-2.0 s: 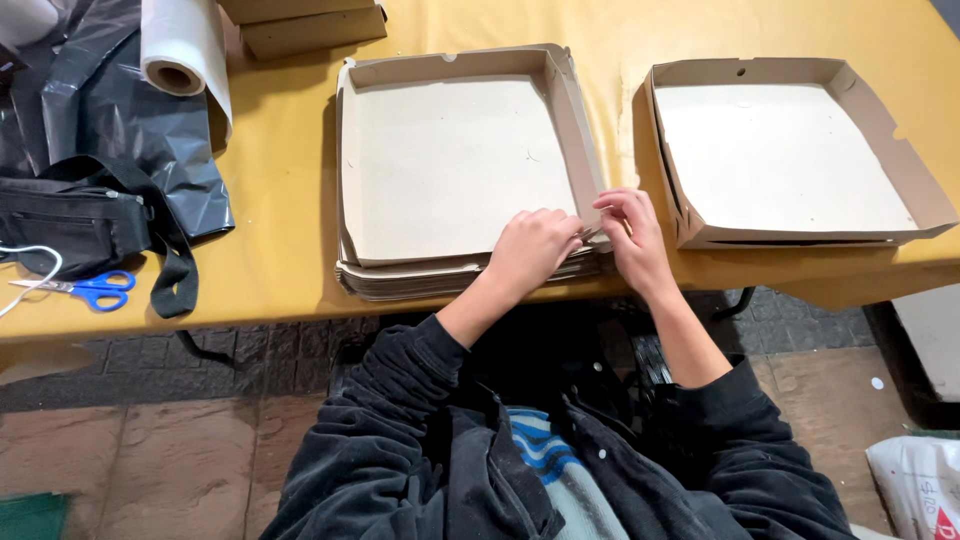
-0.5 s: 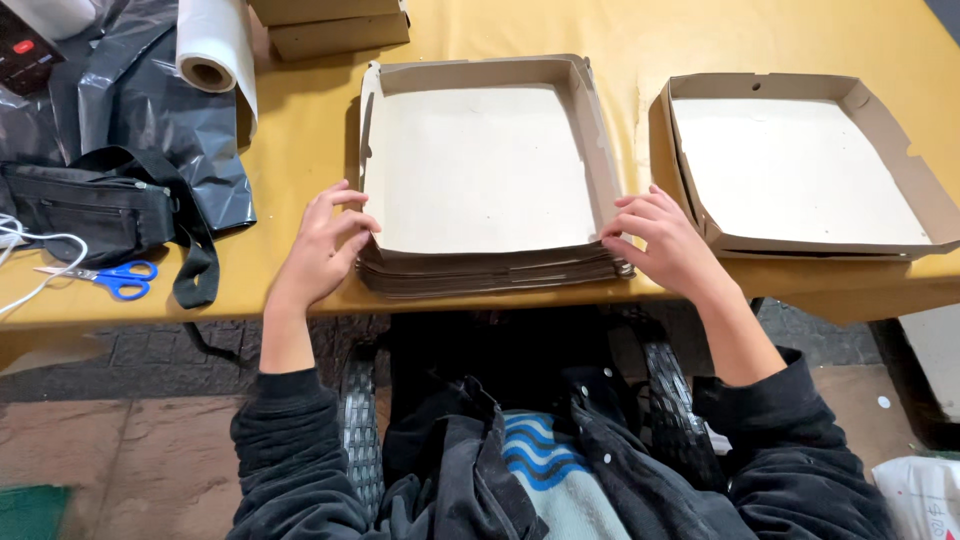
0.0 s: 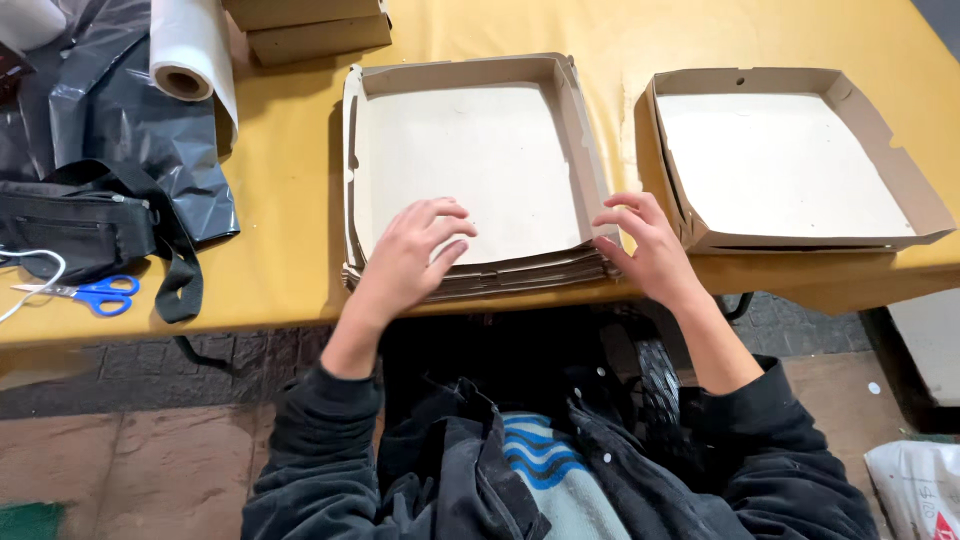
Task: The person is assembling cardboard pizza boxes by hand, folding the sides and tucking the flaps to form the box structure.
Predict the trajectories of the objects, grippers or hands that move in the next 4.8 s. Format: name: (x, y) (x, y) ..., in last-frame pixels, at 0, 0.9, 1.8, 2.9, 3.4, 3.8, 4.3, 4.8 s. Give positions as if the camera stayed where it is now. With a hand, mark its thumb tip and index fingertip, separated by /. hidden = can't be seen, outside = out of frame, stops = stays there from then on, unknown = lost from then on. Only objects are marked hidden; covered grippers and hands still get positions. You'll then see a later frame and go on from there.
cardboard pizza box tray: (471, 168) (471, 169) (482, 189) (470, 169) (471, 164) (470, 165) (472, 167) (499, 195)
left hand: (467, 245)/(474, 237) (579, 242)/(583, 226) (526, 306)/(534, 301) (447, 234)/(460, 233) (585, 242)/(587, 232) (579, 230)/(581, 222) (584, 239)/(584, 233) (570, 306)/(572, 299)
right hand: (597, 242)/(595, 223) (606, 229)/(602, 208) (610, 210)/(605, 204) (588, 239)/(582, 223) (592, 230)/(593, 213) (600, 227)/(595, 212) (622, 204)/(598, 199) (636, 210)/(634, 198)

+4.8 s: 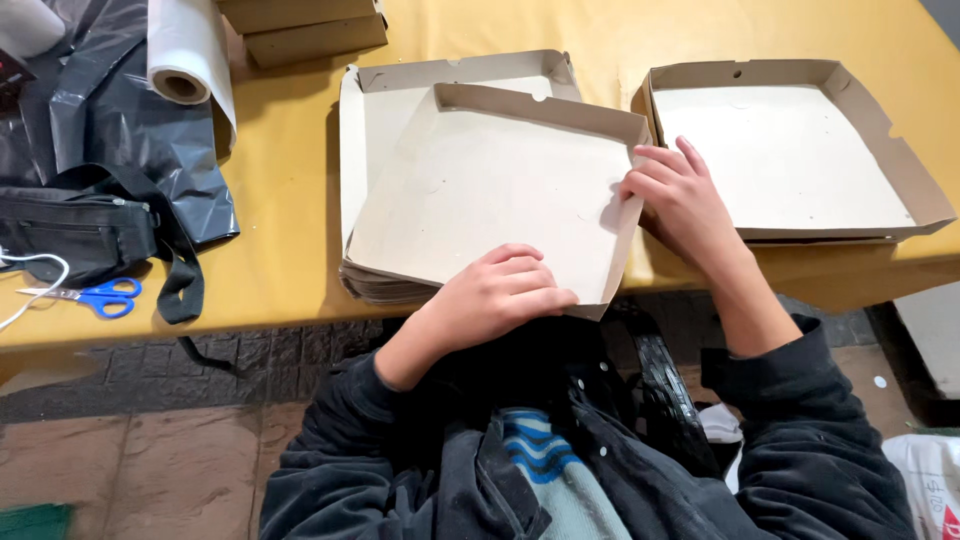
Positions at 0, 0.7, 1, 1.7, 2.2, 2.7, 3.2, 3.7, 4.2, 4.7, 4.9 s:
cardboard pizza box tray: (495, 195) (504, 196) (475, 179) (467, 166) stops
left hand: (566, 305)/(568, 297) (403, 291)/(408, 286) (356, 250)/(363, 248) (498, 244)/(503, 232) (574, 238)/(584, 219) (578, 245)/(585, 222) (465, 228)/(461, 212) (423, 257)/(406, 220) (424, 261)/(407, 220) (415, 259)/(405, 222) (407, 223)/(400, 195)
right hand: (633, 207)/(632, 196) (656, 229)/(667, 204) (619, 240)/(616, 230) (602, 244)/(601, 236) (594, 235)/(598, 225) (595, 230)/(595, 223) (596, 204)/(603, 202) (542, 241)/(539, 206) (550, 245)/(546, 210) (552, 242)/(550, 217) (549, 199)/(551, 182)

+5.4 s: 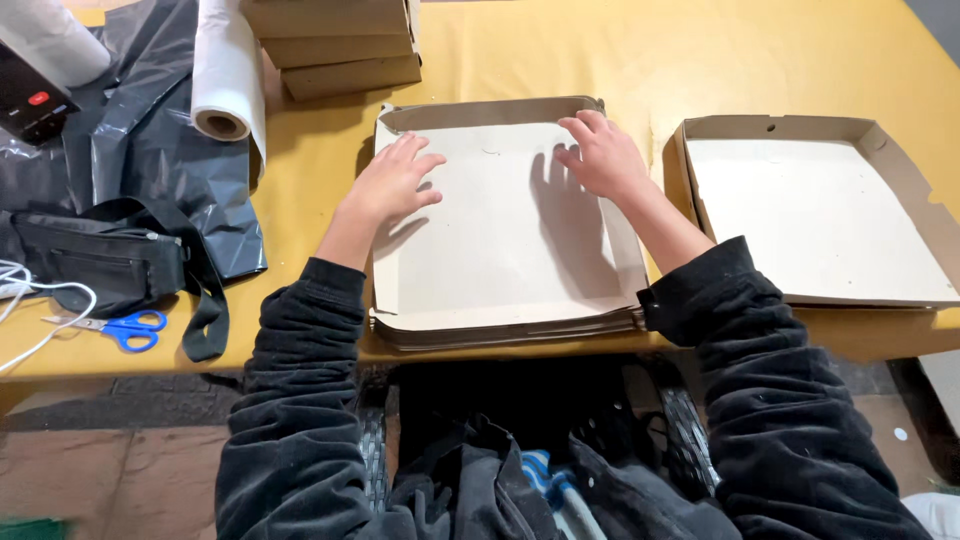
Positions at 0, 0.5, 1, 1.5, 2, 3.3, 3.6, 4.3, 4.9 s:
cardboard pizza box tray with round hole: (818, 213) (818, 213) (818, 213) (818, 213) (818, 213) (815, 214) (816, 213) (787, 181) (547, 172)
left hand: (442, 196)/(442, 162) (440, 164)/(426, 130) (446, 166)/(429, 134) (437, 207)/(434, 178) (536, 311)/(547, 277) (736, 294)/(734, 291) (729, 285)/(735, 278) (676, 269)/(683, 259) (452, 289)/(453, 278)
right hand: (561, 152)/(562, 124) (558, 150)/(560, 123) (559, 149)/(560, 124) (569, 180)/(568, 151) (648, 256)/(646, 222) (949, 320)/outside (956, 316)/outside (944, 306)/(959, 308) (683, 270)/(688, 273)

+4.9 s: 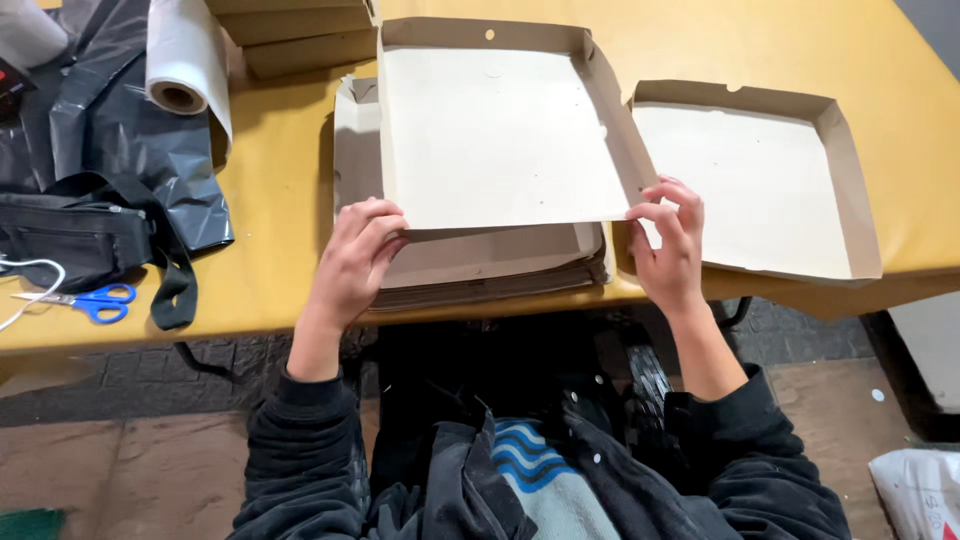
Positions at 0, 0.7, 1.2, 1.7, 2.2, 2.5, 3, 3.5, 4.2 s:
cardboard pizza box tray with round hole: (504, 132) (460, 175) (454, 176) (450, 179) (451, 176) (459, 181) (479, 209) (482, 184) (464, 186)
left hand: (406, 239)/(406, 227) (377, 274)/(370, 268) (554, 256)/(555, 245) (560, 244)/(564, 234) (569, 250)/(564, 246) (574, 258)/(570, 253) (547, 321)/(542, 312) (404, 282)/(404, 279) (451, 252)/(457, 242)
right hand: (629, 214)/(632, 215) (592, 242)/(584, 234) (582, 242)/(579, 232) (574, 243)/(575, 238) (589, 231)/(585, 230) (615, 216)/(592, 212) (611, 232)/(608, 221) (622, 237)/(617, 229) (571, 266)/(567, 259)

